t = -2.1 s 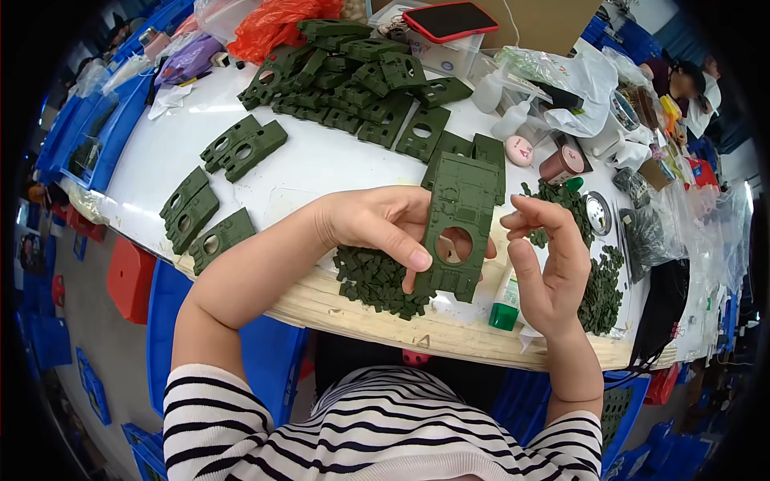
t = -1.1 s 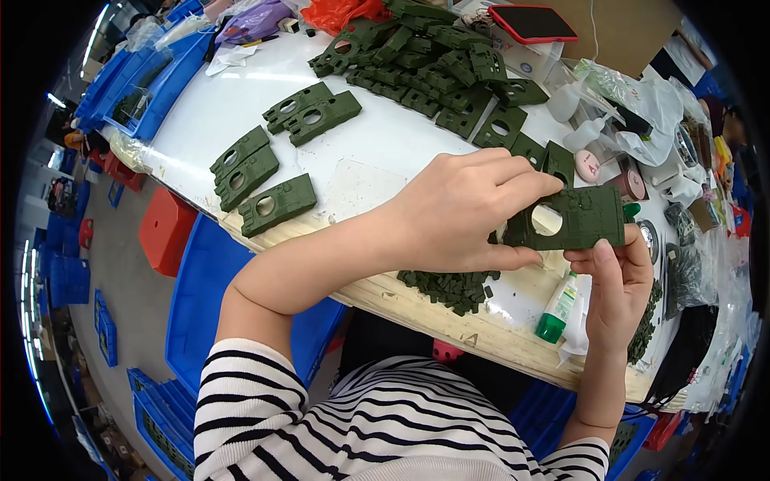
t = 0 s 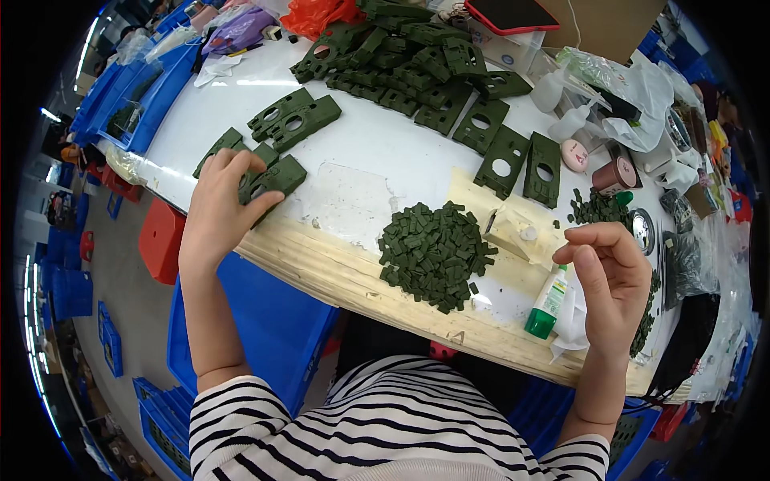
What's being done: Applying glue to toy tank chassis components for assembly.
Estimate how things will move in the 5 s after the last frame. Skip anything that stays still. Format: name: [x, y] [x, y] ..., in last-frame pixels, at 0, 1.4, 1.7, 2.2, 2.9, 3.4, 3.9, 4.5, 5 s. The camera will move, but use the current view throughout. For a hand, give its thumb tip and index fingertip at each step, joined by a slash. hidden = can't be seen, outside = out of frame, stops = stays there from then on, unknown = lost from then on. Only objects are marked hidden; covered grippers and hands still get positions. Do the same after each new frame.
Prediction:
green toy tank chassis: [304, 123] [501, 104] [490, 109] [506, 127] [545, 195] [545, 230] [538, 229] stops
green toy tank chassis: [257, 161] [249, 176] stops
small green plastic hatch: hidden hidden hidden hidden [607, 213] [594, 214] [561, 224] stops
left hand: [269, 192]/[257, 168] [515, 148]/[492, 99] [494, 110]/[487, 107] [509, 141]/[504, 116] [525, 223]/[541, 185] [523, 261]/[549, 213] [522, 269]/[550, 216] stops
right hand: [575, 253]/[572, 238] [592, 222]/[599, 219] [590, 221]/[596, 220] [586, 222]/[592, 221] [615, 220]/[611, 210] [594, 230]/[589, 226] [568, 235]/[570, 228] [565, 236]/[570, 231] [566, 234]/[576, 232]

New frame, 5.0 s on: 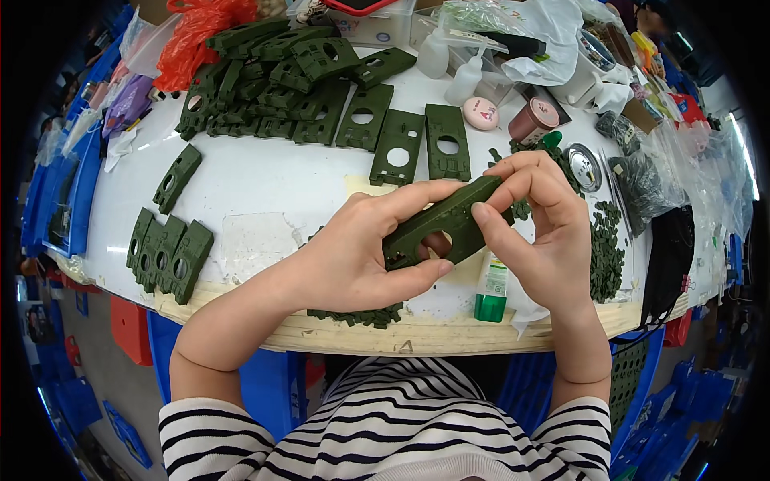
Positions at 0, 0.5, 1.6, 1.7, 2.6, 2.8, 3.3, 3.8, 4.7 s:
green toy tank chassis: [445, 228] [441, 187] [377, 119] [379, 120] [368, 116] [367, 115] hidden hidden [361, 112]
left hand: [435, 269]/[461, 193] [435, 232]/[445, 158] [328, 104]/[390, 104] [333, 104]/[395, 106] [325, 102]/[392, 104] [324, 101]/[391, 102] unknown
right hand: [481, 215]/[493, 209] [513, 188]/[528, 184] [412, 299]/[408, 285] [411, 301]/[409, 285] [409, 299]/[409, 281] [410, 300]/[413, 286] [416, 298]/[416, 287] [438, 316]/[420, 301] [433, 315]/[426, 292]

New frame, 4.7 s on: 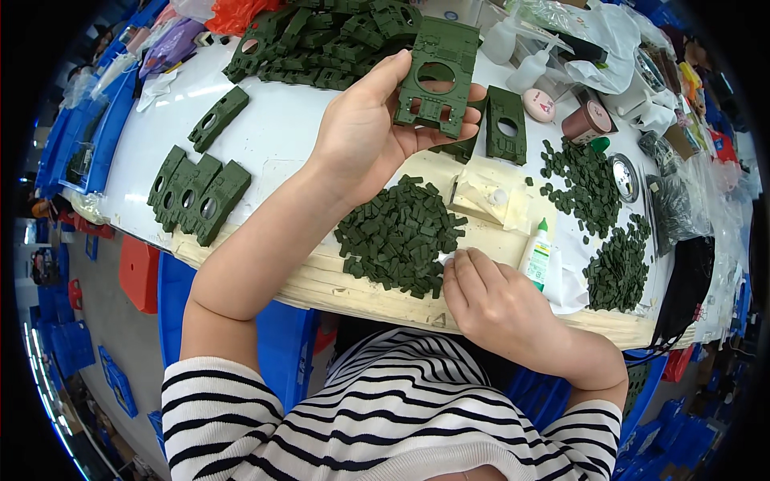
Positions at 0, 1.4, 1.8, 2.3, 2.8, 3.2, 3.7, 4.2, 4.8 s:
green toy tank chassis: [438, 75] hidden [449, 89] [485, 135] [520, 141] [513, 126] [518, 148] [524, 173] [524, 200]
small green rectangular plastic piece: hidden hidden [521, 197] [601, 152] [595, 158] [590, 163] [583, 169] [570, 142] [512, 170]
right hand: [470, 292]/[466, 267] [463, 289]/[459, 264] [533, 210]/[529, 186] [608, 160]/[599, 142] [576, 173]/[566, 158] [580, 176]/[570, 160] [595, 171]/[588, 151] [583, 148]/[569, 144] [525, 184]/[528, 178]

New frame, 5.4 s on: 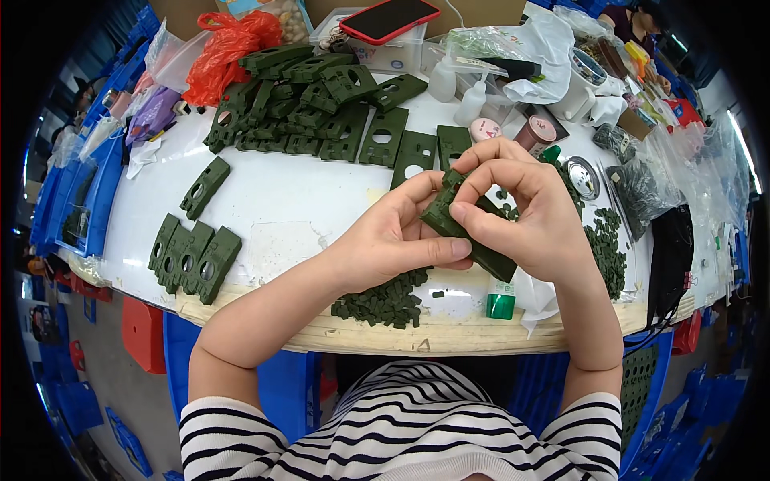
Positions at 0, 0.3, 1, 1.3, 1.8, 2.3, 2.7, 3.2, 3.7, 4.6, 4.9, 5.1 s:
green toy tank chassis: [470, 224] [469, 224] [473, 229] [473, 242] [471, 254] [429, 286] [430, 252] [422, 189] [417, 188] stops
left hand: [464, 243]/[463, 175] [463, 243]/[462, 179] [464, 240]/[470, 179] [454, 234]/[471, 189] [456, 241]/[480, 216] [439, 223]/[487, 278] [441, 200]/[485, 247] [462, 229]/[455, 155] [454, 229]/[450, 160] unknown
right hand: [464, 215]/[470, 208] [464, 214]/[470, 207] [475, 210]/[476, 202] [478, 216]/[467, 197] [487, 229]/[469, 191] [493, 286]/[461, 196] [496, 266]/[479, 179] [478, 231]/[488, 168] [563, 240]/[571, 208] [566, 274]/[573, 268] [565, 275]/[572, 270] [567, 277]/[570, 273]

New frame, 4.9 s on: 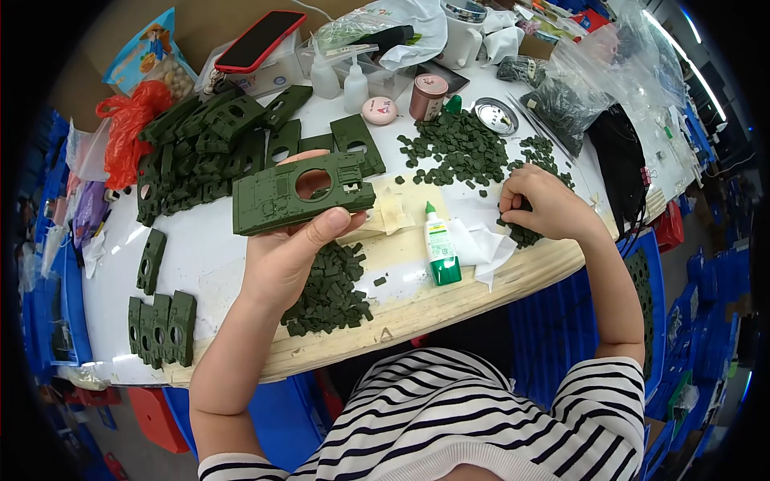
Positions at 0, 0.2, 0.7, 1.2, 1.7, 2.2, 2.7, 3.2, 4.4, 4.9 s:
green toy tank chassis: [302, 192] [306, 190] [312, 185] [321, 196] [321, 195] [324, 197] [325, 196] [326, 195] [313, 184] [322, 167]
small green plastic piece: hidden [502, 224] [436, 149] [376, 164] [365, 186] [364, 189] [365, 189] [365, 190] hidden hidden
left hand: [343, 210]/[324, 150] [344, 209]/[326, 150] [348, 213]/[331, 147] [351, 216]/[332, 155] [354, 215]/[335, 157] [355, 224]/[336, 157] [356, 223]/[336, 156] [357, 223]/[336, 155] [341, 214]/[317, 143] [326, 205]/[315, 134]
right hand: [510, 217]/[514, 209] [512, 217]/[513, 213] [456, 148]/[447, 140] [386, 159]/[382, 157] [381, 188]/[378, 183] [378, 194]/[379, 186] [378, 193]/[379, 186] [377, 192]/[381, 183] [376, 205]/[353, 170] [362, 212]/[361, 141]

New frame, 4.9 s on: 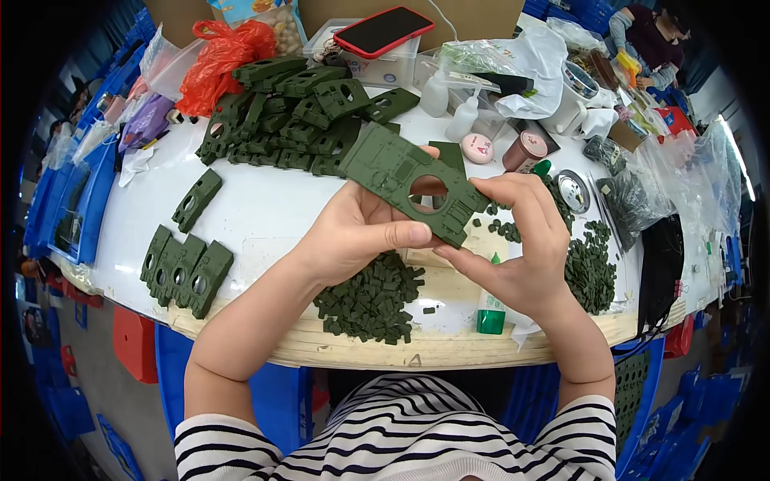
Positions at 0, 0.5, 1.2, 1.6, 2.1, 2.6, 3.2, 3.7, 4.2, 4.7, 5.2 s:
green toy tank chassis: [413, 183] [417, 190] [448, 237] [440, 201] [233, 298] [214, 278] stops
green toy tank chassis: [196, 200] [196, 200] [196, 200] [196, 200] [196, 200] [196, 200] [191, 188] [359, 126] [371, 169] [378, 177] [395, 194]
left hand: [427, 230]/[428, 153] [401, 218]/[424, 156] [425, 255]/[451, 204] [427, 247]/[421, 165] [241, 320]/[222, 272] [219, 294]/[203, 273] [186, 210]/[187, 175] [392, 159]/[372, 102] [403, 180]/[388, 152] [404, 190]/[393, 157] [416, 209]/[407, 164]
right hand: [448, 246]/[478, 184] [442, 265]/[469, 224] [490, 198]/[479, 184] [489, 188]/[484, 181] [486, 197]/[481, 201] [482, 206]/[479, 210] [519, 180]/[520, 178] [507, 226]/[509, 218] [497, 226]/[502, 220] [507, 194]/[503, 186] [508, 189]/[501, 175]

